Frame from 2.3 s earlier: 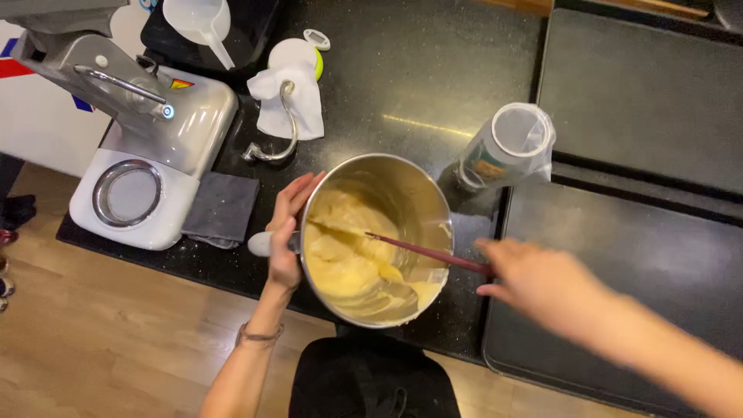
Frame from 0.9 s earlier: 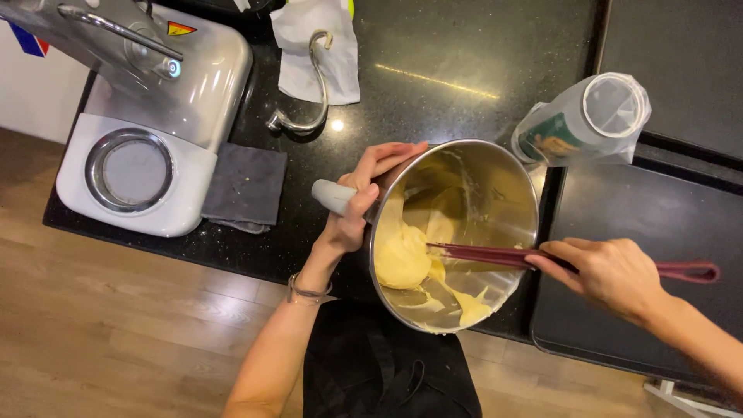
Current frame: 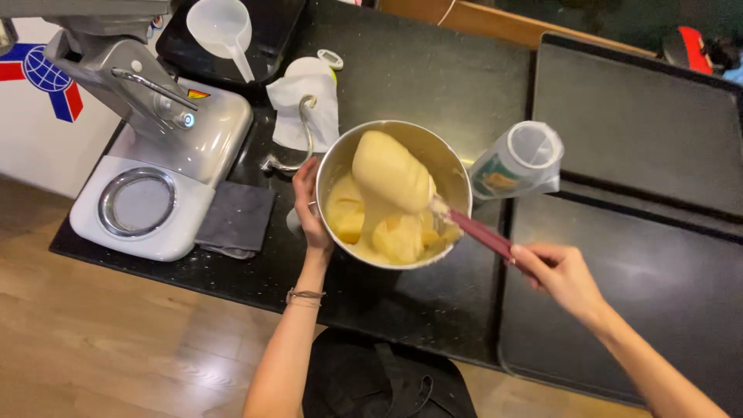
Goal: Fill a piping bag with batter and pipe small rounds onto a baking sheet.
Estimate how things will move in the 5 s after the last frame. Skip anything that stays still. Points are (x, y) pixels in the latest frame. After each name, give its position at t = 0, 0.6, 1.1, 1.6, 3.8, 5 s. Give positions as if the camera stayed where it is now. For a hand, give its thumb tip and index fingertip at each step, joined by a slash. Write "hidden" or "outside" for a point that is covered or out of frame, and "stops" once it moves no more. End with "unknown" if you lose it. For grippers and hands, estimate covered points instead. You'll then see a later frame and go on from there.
steel mixing bowl: (392, 195) (399, 159) (399, 159) (399, 159) (399, 159) (448, 140)
red-handled spatula: (464, 223) (488, 149) (488, 150) (624, 169) (640, 122) (523, 148)
clear plastic cup with green label: (513, 163) (513, 163) (516, 158) (517, 274) (502, 238) (474, 267)
clear piping bag: (531, 151) (531, 151) (525, 151) (535, 240) (509, 236) (478, 268)
left hand: (319, 190)/(316, 160) (463, 265)/(440, 238) (530, 176)/(497, 141) (551, 289)/(497, 210) (505, 269)/(478, 214) (418, 208)/(374, 171)
right hand: (518, 254)/(510, 270) (551, 183)/(536, 201) (543, 184)/(531, 205) (707, 235)/(688, 242) (722, 143)/(736, 141) (523, 151)/(535, 124)

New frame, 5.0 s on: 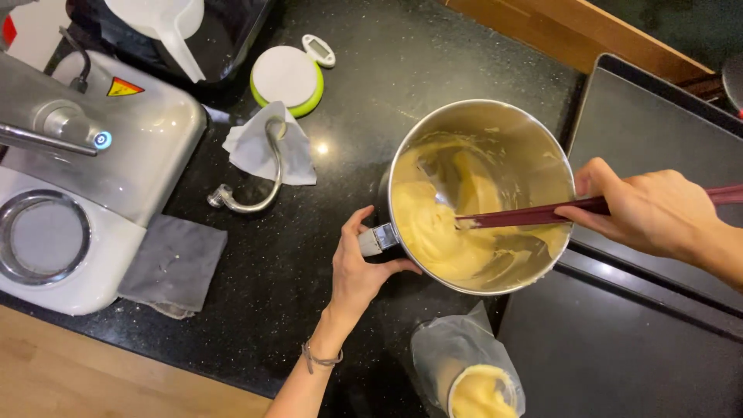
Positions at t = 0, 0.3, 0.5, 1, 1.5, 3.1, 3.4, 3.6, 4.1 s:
steel mixing bowl: (478, 197) (495, 199) (499, 203) (546, 186) stops
red-handled spatula: (569, 211) (574, 222) (562, 230) (590, 189) outside hidden (714, 144) (681, 142) (614, 197)
clear plastic cup with green label: (474, 385) (474, 385) (474, 385) (474, 385) (502, 340) (444, 350) (448, 363) (447, 326) (441, 309)
clear piping bag: (476, 381) (476, 381) (476, 381) (476, 381) (556, 345) (504, 373) (475, 398) (468, 344) (457, 317)
left hand: (417, 266)/(366, 207) (423, 261)/(369, 198) (426, 261)/(370, 197) (468, 416)/(439, 313) (532, 397)/(491, 285) (483, 397)/(407, 290) (454, 412)/(433, 298) (453, 372)/(438, 276) (441, 357)/(438, 270)
right hand: (569, 216)/(594, 182) (579, 223)/(609, 202) (595, 234)/(618, 222) (641, 248)/(620, 251) outside unknown

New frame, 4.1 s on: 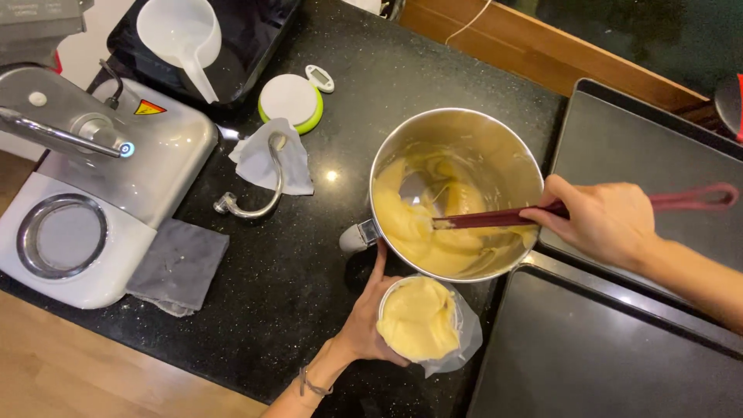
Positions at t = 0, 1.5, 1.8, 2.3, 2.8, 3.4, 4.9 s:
red-handled spatula: (557, 211) outside (734, 355) (579, 221) (730, 173) (574, 181) (574, 181)
clear plastic cup with green label: (416, 319) (475, 341) (489, 377) (411, 357) (376, 311) (384, 295) (348, 278)
clear piping bag: (424, 320) (514, 321) (541, 365) (443, 318) (389, 309) (386, 296) (294, 309)
left hand: (415, 365)/(411, 281) (508, 411)/(471, 287) outside/(490, 314) (464, 393)/(413, 304) (414, 392)/(376, 294) (385, 328)/(367, 264) (231, 313)/(185, 246)
right hand: (527, 220)/(549, 208) outside outside outside outside (574, 212)/(555, 208) (449, 201)/(384, 203)

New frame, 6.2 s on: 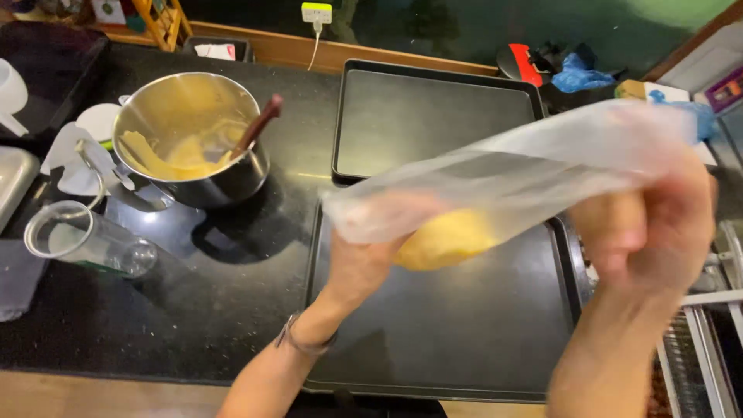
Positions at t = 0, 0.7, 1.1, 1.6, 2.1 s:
clear piping bag: (464, 215) (474, 254) (444, 215) (466, 212) (472, 240)
black baking sheet: (441, 302) (441, 302) (441, 302) (441, 302) (450, 284)
left hand: (418, 221)/(424, 205) (515, 153)/(520, 183) (434, 148)/(447, 157) (387, 190)/(390, 195) (356, 202)/(356, 201)
right hand: (608, 174)/(547, 171) (481, 197)/(465, 230) (477, 177)/(445, 151) (498, 202)/(500, 194) (511, 230)/(504, 228)

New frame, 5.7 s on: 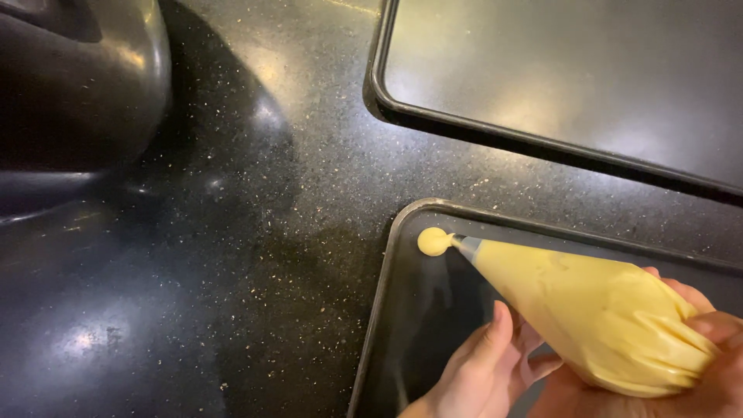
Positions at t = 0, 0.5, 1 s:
clear piping bag: (586, 311) (648, 337) (612, 337)
left hand: (497, 306)/(547, 283) (573, 342)/(623, 303) (534, 317)/(585, 310)

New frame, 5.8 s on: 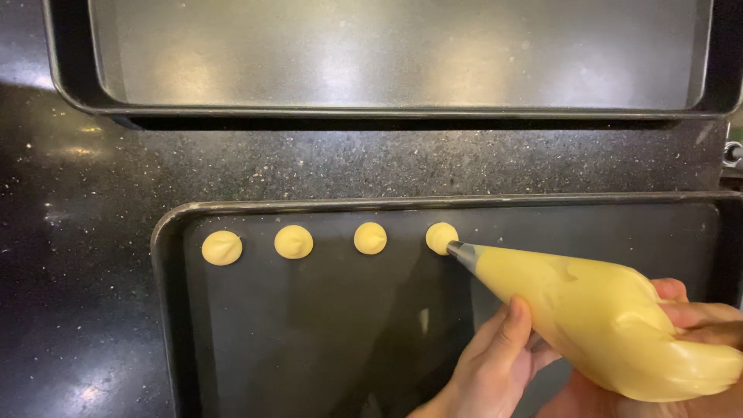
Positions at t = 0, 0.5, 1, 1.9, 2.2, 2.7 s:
clear piping bag: (580, 311) (591, 295) (629, 314) (612, 297) (617, 290) (668, 320)
left hand: (512, 303)/(561, 279) (533, 299)/(566, 267) (563, 301)/(609, 283) (549, 291)/(589, 267) (553, 289)/(593, 263) (597, 307)/(644, 286)
right hand: (685, 332)/(687, 331) outside/(669, 361) unknown

